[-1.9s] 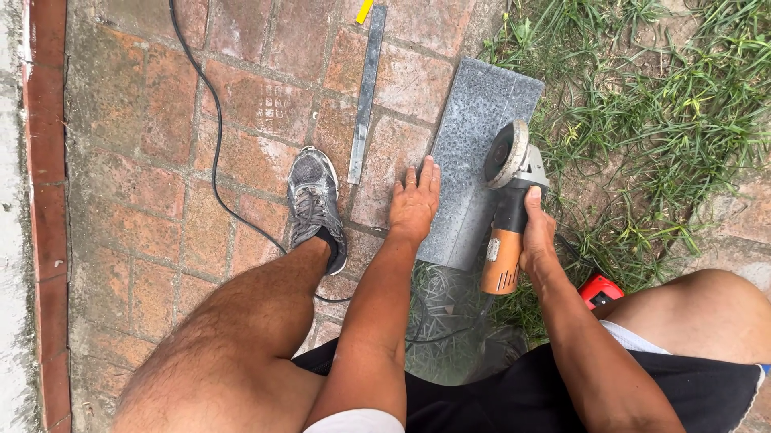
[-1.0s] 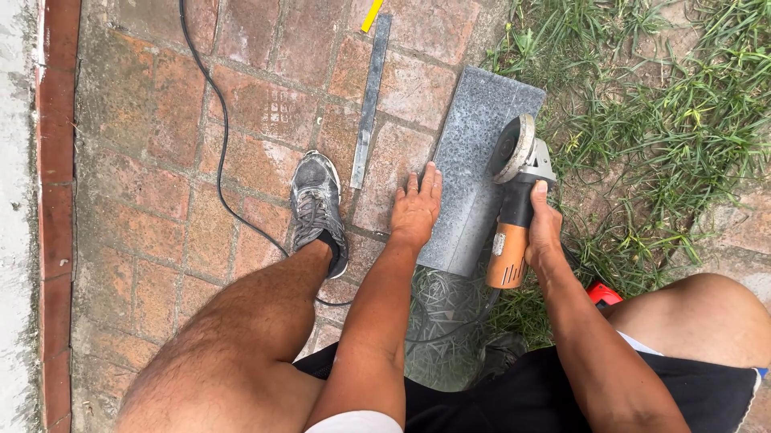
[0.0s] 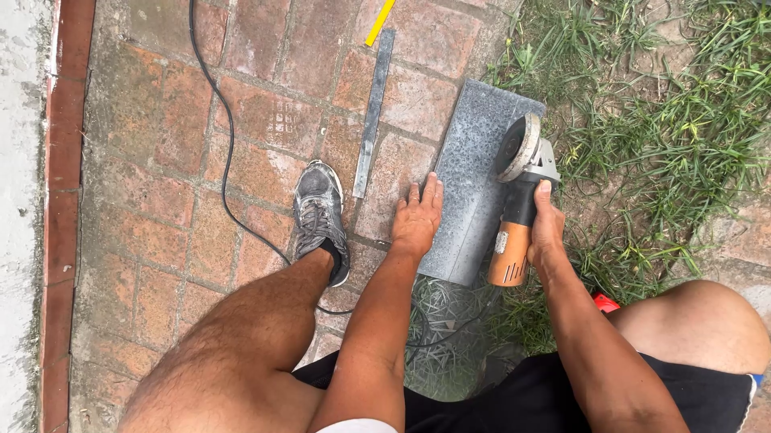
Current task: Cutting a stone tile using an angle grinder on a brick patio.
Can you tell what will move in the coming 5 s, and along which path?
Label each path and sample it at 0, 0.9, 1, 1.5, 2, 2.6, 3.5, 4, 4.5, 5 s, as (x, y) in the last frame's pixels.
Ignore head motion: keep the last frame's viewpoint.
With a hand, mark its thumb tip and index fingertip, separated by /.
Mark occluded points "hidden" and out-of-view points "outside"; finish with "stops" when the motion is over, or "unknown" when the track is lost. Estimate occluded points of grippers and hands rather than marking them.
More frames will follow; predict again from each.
orange and black angle grinder: (520, 200) (524, 188) (524, 187) (526, 182) (529, 175) (533, 167) (537, 156) (548, 164) (533, 172) (533, 175)
right hand: (537, 177)/(517, 202) (541, 165)/(520, 191) (542, 165)/(521, 190) (544, 159)/(524, 184) (547, 152)/(526, 177) (552, 144)/(530, 170) (556, 132)/(533, 160) (571, 139)/(543, 167) (553, 150)/(529, 175) (551, 151)/(528, 177)

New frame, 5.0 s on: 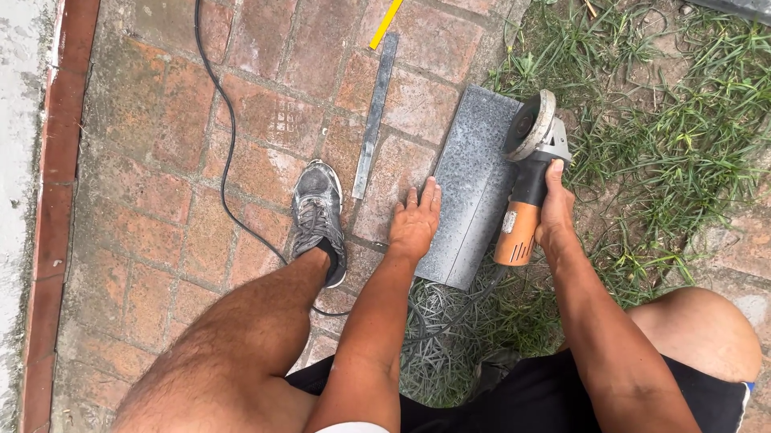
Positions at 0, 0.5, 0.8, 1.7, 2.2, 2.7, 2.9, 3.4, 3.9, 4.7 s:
orange and black angle grinder: (530, 178) (529, 178) (530, 170) (533, 163) (533, 161) (531, 161) (532, 165) (526, 176) (526, 184) (529, 173)
right hand: (548, 155)/(525, 181) (546, 155)/(524, 183) (550, 147)/(527, 176) (552, 141)/(530, 169) (551, 136)/(529, 165) (551, 137)/(530, 164) (551, 141)/(529, 168) (546, 156)/(523, 179) (543, 163)/(522, 188) (546, 150)/(525, 176)

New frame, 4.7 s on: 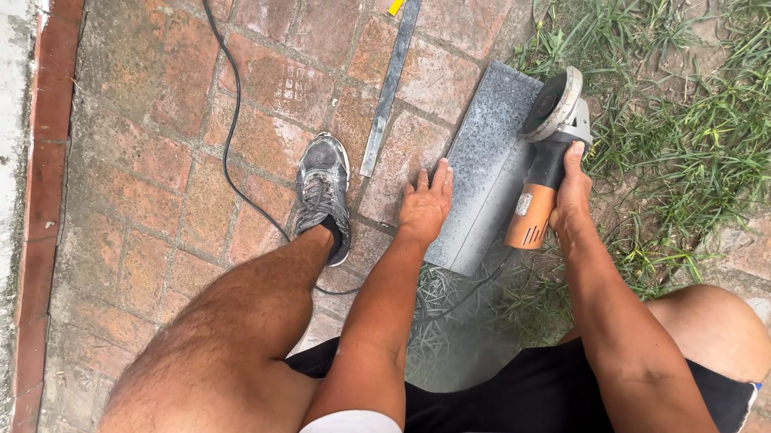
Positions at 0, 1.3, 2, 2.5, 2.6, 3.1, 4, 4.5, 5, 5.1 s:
orange and black angle grinder: (547, 159) (547, 153) (544, 167) (544, 166) (543, 165) (543, 161) (539, 179) (536, 189) stops
right hand: (568, 136)/(542, 162) (571, 129)/(544, 156) (566, 145)/(539, 171) (565, 144)/(540, 170) (565, 142)/(540, 168) (564, 139)/(538, 165) (558, 157)/(533, 182) (555, 166)/(530, 191) stops

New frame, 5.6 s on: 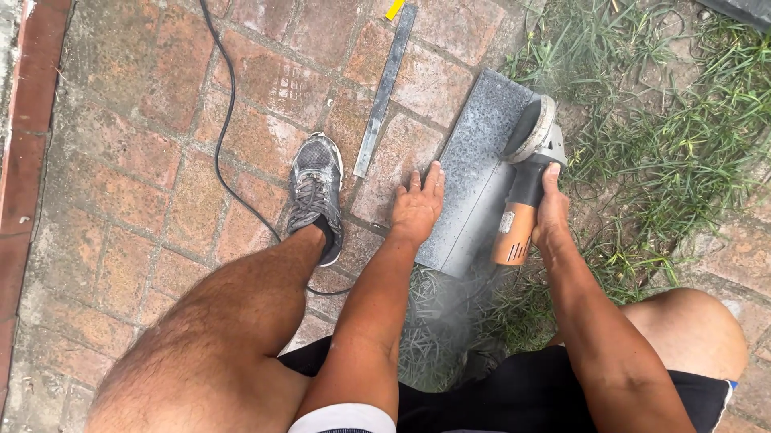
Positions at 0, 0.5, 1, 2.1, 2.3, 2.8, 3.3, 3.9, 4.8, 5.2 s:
orange and black angle grinder: (526, 180) (526, 191) (523, 202) (520, 206) (519, 208) (521, 207) (519, 205) (515, 212) (569, 209) (560, 224)
black power cord: (217, 158) (217, 158) (217, 158) (217, 158) (217, 158) (217, 158) (217, 158) (217, 158) (253, 209) (266, 240)
left hand: (424, 206)/(439, 176) (424, 207)/(439, 177) (425, 206)/(440, 178) (425, 207)/(439, 179) (425, 207)/(439, 179) (425, 207)/(438, 179) (425, 208)/(439, 179) (424, 209)/(439, 179) (441, 297)/(436, 289) (387, 378)/(383, 378)
right hand: (545, 159)/(522, 184) (544, 172)/(521, 194) (539, 182)/(516, 205) (539, 188)/(514, 210) (536, 188)/(512, 212) (539, 184)/(515, 208) (536, 185)/(513, 209) (532, 192)/(510, 216) (602, 203)/(560, 214) (610, 210)/(554, 202)

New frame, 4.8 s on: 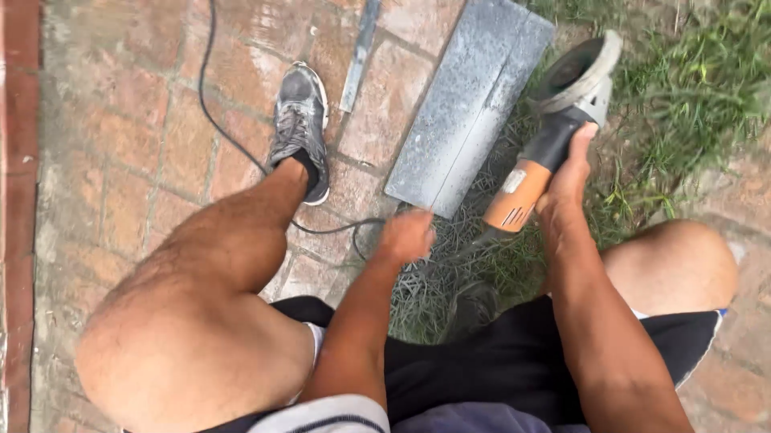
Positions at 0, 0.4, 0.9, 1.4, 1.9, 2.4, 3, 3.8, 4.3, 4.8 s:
orange and black angle grinder: (552, 135) (536, 145) (531, 189) (490, 219) (456, 269) (444, 283) (440, 279) (439, 275) stops
black power cord: (241, 147) (258, 183) (209, 69) stops
left hand: (428, 239)/(424, 233) (374, 317)/(370, 317) (397, 175)/(396, 176) (390, 162)/(390, 163) (424, 117)/(433, 115) (399, 150)/(427, 104) (405, 147)/(433, 101) stops
right hand: (584, 124)/(544, 142) (585, 122)/(533, 124) (562, 181)/(526, 190) (519, 210)/(493, 218) (481, 261)/(459, 269) (459, 281)/(445, 288) (457, 273)/(439, 283) (455, 264)/(440, 274) stops

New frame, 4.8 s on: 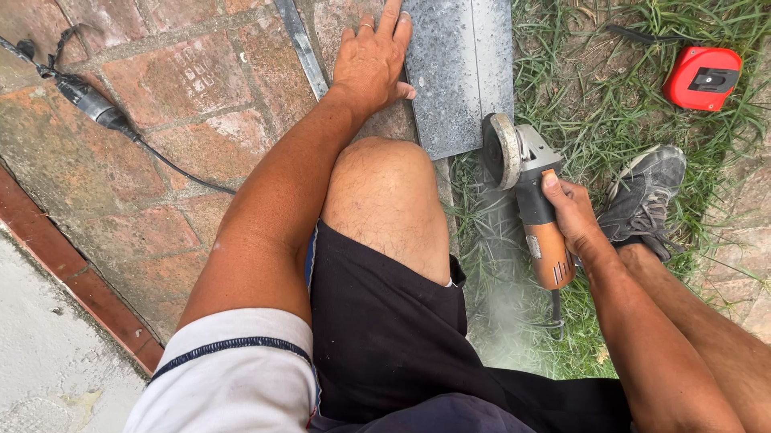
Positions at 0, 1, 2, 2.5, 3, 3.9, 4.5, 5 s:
orange and black angle grinder: (535, 197) (533, 192) (533, 182) (534, 179) (534, 179) (533, 164) stops
right hand: (547, 176)/(534, 197) (545, 171)/(530, 190) (546, 160)/(529, 179) (545, 156)/(528, 174) (544, 154)/(529, 175) (547, 139)/(531, 162) (543, 140)/(527, 159) (544, 136)/(527, 155)

